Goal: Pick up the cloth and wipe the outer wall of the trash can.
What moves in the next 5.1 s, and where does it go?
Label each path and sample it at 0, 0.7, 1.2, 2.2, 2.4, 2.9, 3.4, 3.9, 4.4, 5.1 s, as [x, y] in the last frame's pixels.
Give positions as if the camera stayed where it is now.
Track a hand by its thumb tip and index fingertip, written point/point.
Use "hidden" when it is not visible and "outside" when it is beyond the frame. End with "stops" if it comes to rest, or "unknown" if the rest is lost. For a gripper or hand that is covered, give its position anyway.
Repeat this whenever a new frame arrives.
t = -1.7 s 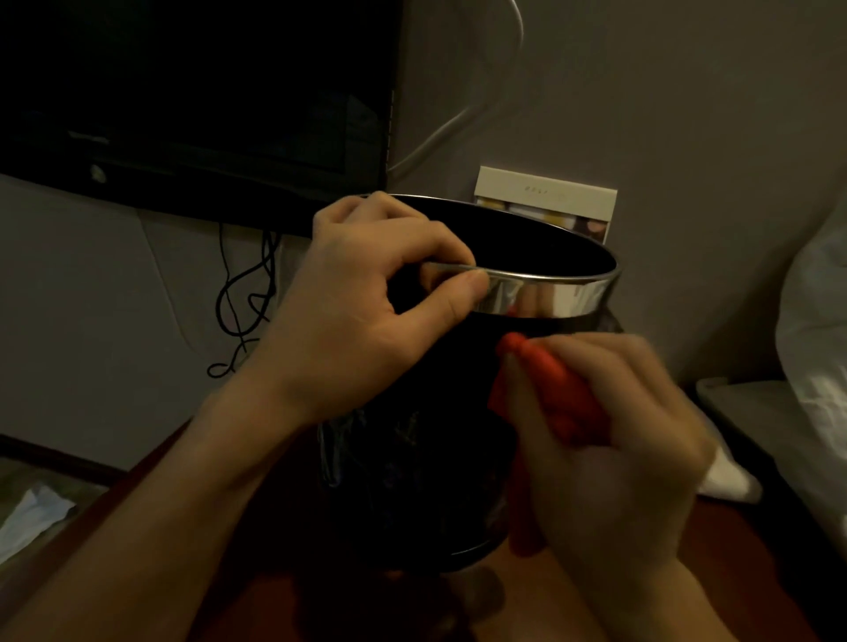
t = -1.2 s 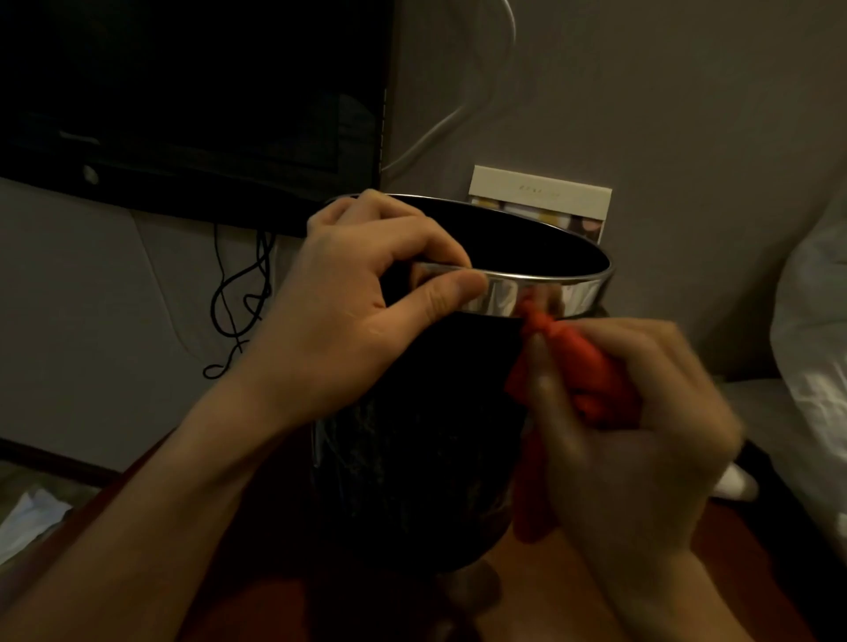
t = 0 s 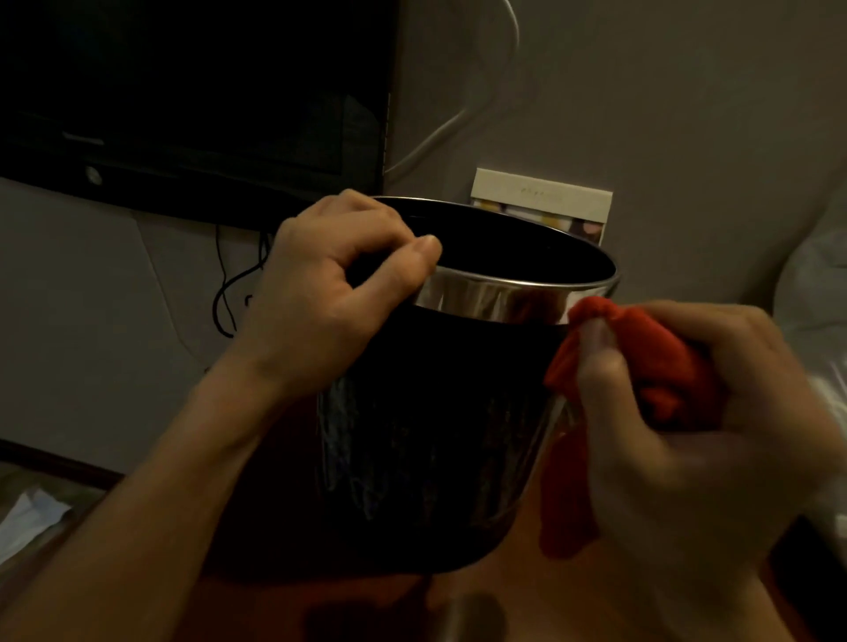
black trash can with silver rim: [447, 377] [450, 380] [448, 378] [450, 382] [450, 380] [470, 382] [463, 387] [457, 381] [432, 377] [427, 381]
red cloth: [633, 377] [508, 428] [679, 356] [536, 410] [589, 379] [609, 378] [588, 387] [592, 388] [559, 400] [484, 441]
left hand: [443, 241]/[439, 271] [497, 280]/[489, 273] [475, 269]/[484, 273] [481, 278]/[476, 268] [482, 278]/[477, 268] [521, 303]/[507, 287] [475, 283]/[455, 278] [460, 277]/[469, 252] [426, 261]/[440, 239] [451, 269]/[458, 243]
right hand: [611, 319]/[624, 326] [481, 383]/[499, 374] [655, 292]/[678, 303] [519, 365]/[533, 358] [564, 334]/[576, 336] [587, 329]/[602, 321] [572, 345]/[584, 334] [569, 341]/[579, 336] [516, 373]/[531, 359] [458, 410]/[471, 394]

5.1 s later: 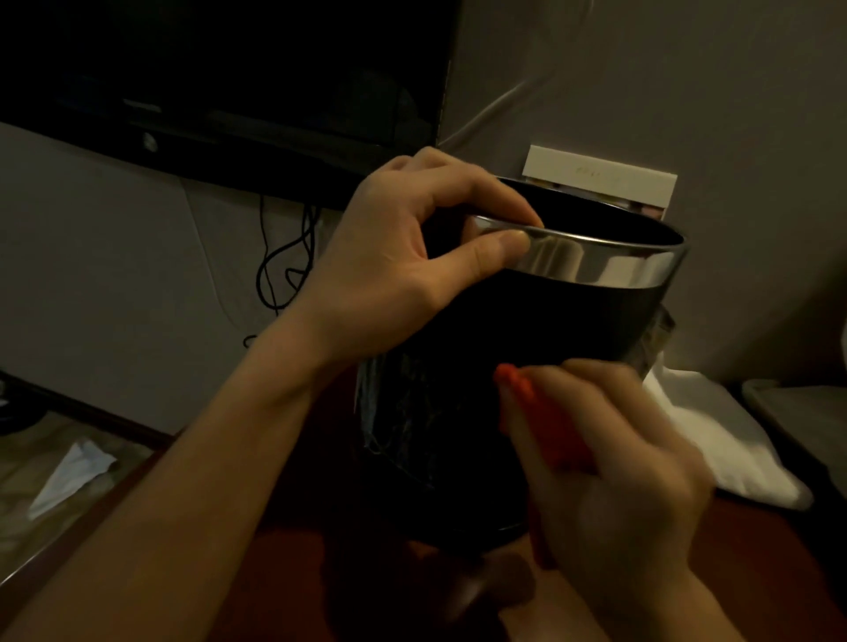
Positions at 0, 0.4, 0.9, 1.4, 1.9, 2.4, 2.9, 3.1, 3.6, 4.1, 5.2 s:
black trash can with silver rim: [496, 357] [511, 360] [507, 361] [503, 359] [515, 365] [507, 361] [505, 360] [512, 362] [513, 364] [512, 361] [518, 365]
red cloth: [545, 424] [579, 429] [505, 482] [527, 469] [630, 413] [543, 455] [628, 420] [539, 466] [624, 432] [613, 426] [618, 427]
left hand: [531, 242]/[542, 214] [511, 240]/[513, 231] [555, 268]/[553, 230] [546, 260]/[542, 228] [587, 266]/[583, 235] [546, 248]/[543, 224] [525, 241]/[527, 222] [571, 255]/[563, 241] [561, 269]/[568, 229] [561, 271]/[570, 228] [580, 270]/[583, 231]
right hand: [520, 391]/[533, 375] [553, 384]/[566, 374] [491, 444]/[502, 430] [523, 418]/[533, 404] [597, 372]/[609, 363] [529, 411]/[543, 398] [595, 381]/[615, 368] [517, 430]/[532, 417] [592, 386]/[611, 377] [575, 391]/[589, 379] [573, 397]/[587, 385]

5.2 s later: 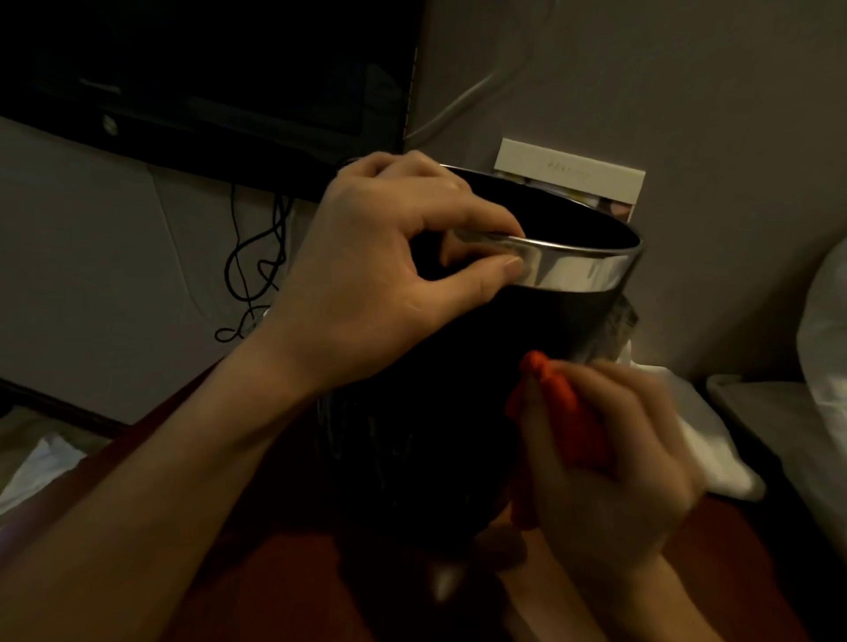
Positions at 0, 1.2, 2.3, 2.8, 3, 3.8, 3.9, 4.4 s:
red cloth: [564, 418] [500, 453] [578, 407] [527, 439] [540, 429] [569, 411] [509, 446] [517, 439]
left hand: [518, 260]/[522, 221] [526, 246]/[506, 232] [489, 219]/[470, 212] [525, 248]/[506, 223] [508, 242]/[492, 218] [485, 229]/[470, 214] [495, 224]/[475, 223] [535, 265]/[509, 239]
right hand: [522, 388]/[537, 377] [482, 404]/[495, 393] [553, 369]/[565, 362] [506, 393]/[520, 384] [493, 400]/[506, 390] [525, 380]/[540, 367] [491, 400]/[504, 388] [495, 389]/[508, 374]

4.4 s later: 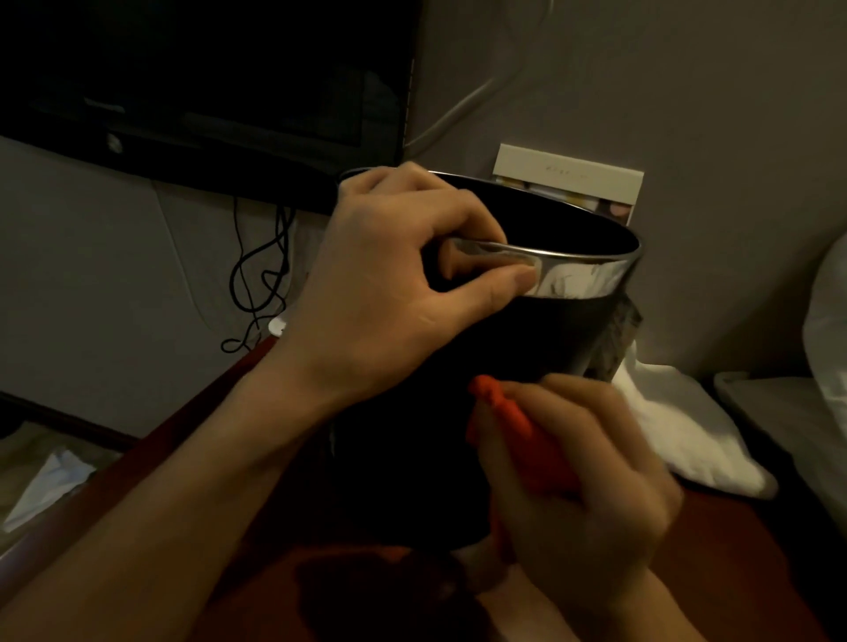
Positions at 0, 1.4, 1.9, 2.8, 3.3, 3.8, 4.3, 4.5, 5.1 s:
red cloth: [524, 443] [513, 452] [543, 424] [556, 427] [549, 426] [547, 433] [547, 431] [555, 427] [586, 420]
left hand: [537, 271]/[510, 247] [527, 273]/[496, 245] [489, 252]/[467, 230] [481, 252]/[484, 235] [521, 280]/[502, 246] [502, 265]/[505, 238] [508, 260]/[484, 226] [509, 262]/[487, 226] [523, 273]/[499, 232]
right hand: [502, 395]/[514, 379] [498, 405]/[512, 394] [519, 388]/[533, 380] [527, 385]/[541, 374] [522, 387]/[538, 373] [515, 398]/[528, 382] [510, 397]/[528, 385] [519, 398]/[526, 384] [553, 387]/[565, 372]

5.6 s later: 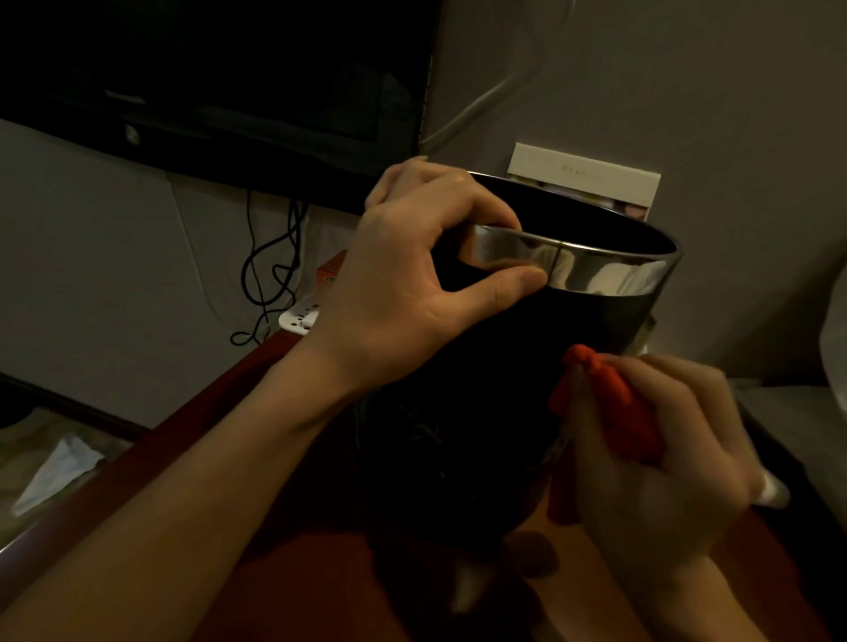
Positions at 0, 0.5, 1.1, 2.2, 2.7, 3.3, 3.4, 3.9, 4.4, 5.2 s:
red cloth: [614, 413] [613, 411] [533, 448] [537, 453] [549, 435] [636, 405] [655, 397] [598, 414] [583, 424] [494, 473]
left hand: [541, 267]/[517, 229] [558, 261]/[524, 251] [547, 270]/[513, 244] [576, 284]/[535, 249] [534, 259]/[498, 226] [599, 301]/[567, 261] [570, 277]/[537, 244] [527, 247]/[486, 230] [529, 247]/[503, 232] [579, 297]/[532, 244]
right hand: [579, 380]/[591, 371] [588, 366]/[600, 357] [502, 411]/[515, 401] [529, 404]/[538, 396] [525, 394]/[537, 387] [599, 361]/[620, 353] [627, 355]/[641, 348] [566, 375]/[583, 373] [535, 389]/[548, 385] [482, 422]/[495, 414]

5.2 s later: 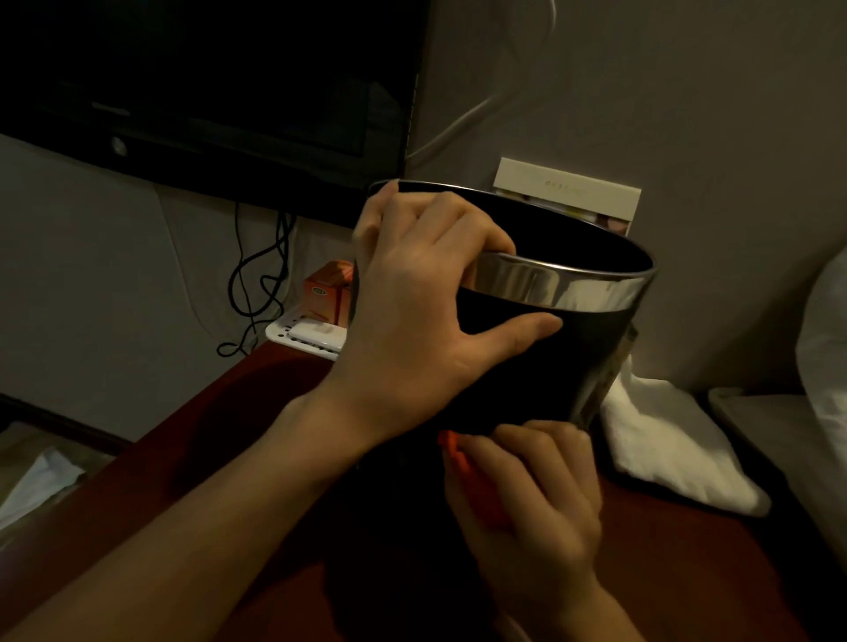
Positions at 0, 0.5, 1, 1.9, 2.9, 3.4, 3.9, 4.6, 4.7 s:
black trash can with silver rim: [476, 371] [474, 372] [475, 370] [480, 368] [483, 372] [469, 371] [461, 366] [443, 359] [440, 362]
red cloth: [476, 487] [507, 464] [563, 437] [655, 404] [463, 536] [494, 524] [529, 518] [435, 546] [454, 529]
left hand: [555, 313]/[510, 260] [556, 313]/[509, 257] [523, 309]/[493, 253] [536, 314]/[505, 261] [553, 323]/[516, 260] [528, 311]/[493, 250] [548, 333]/[509, 256] [509, 309]/[478, 248] [505, 308]/[475, 247]
right hand: [464, 435]/[478, 427] [482, 424]/[489, 415] [529, 399]/[543, 394] [636, 361]/[643, 359] [425, 511]/[431, 508] [478, 483]/[488, 478] [500, 479]/[515, 464] [436, 501]/[445, 502] [445, 484]/[457, 485]

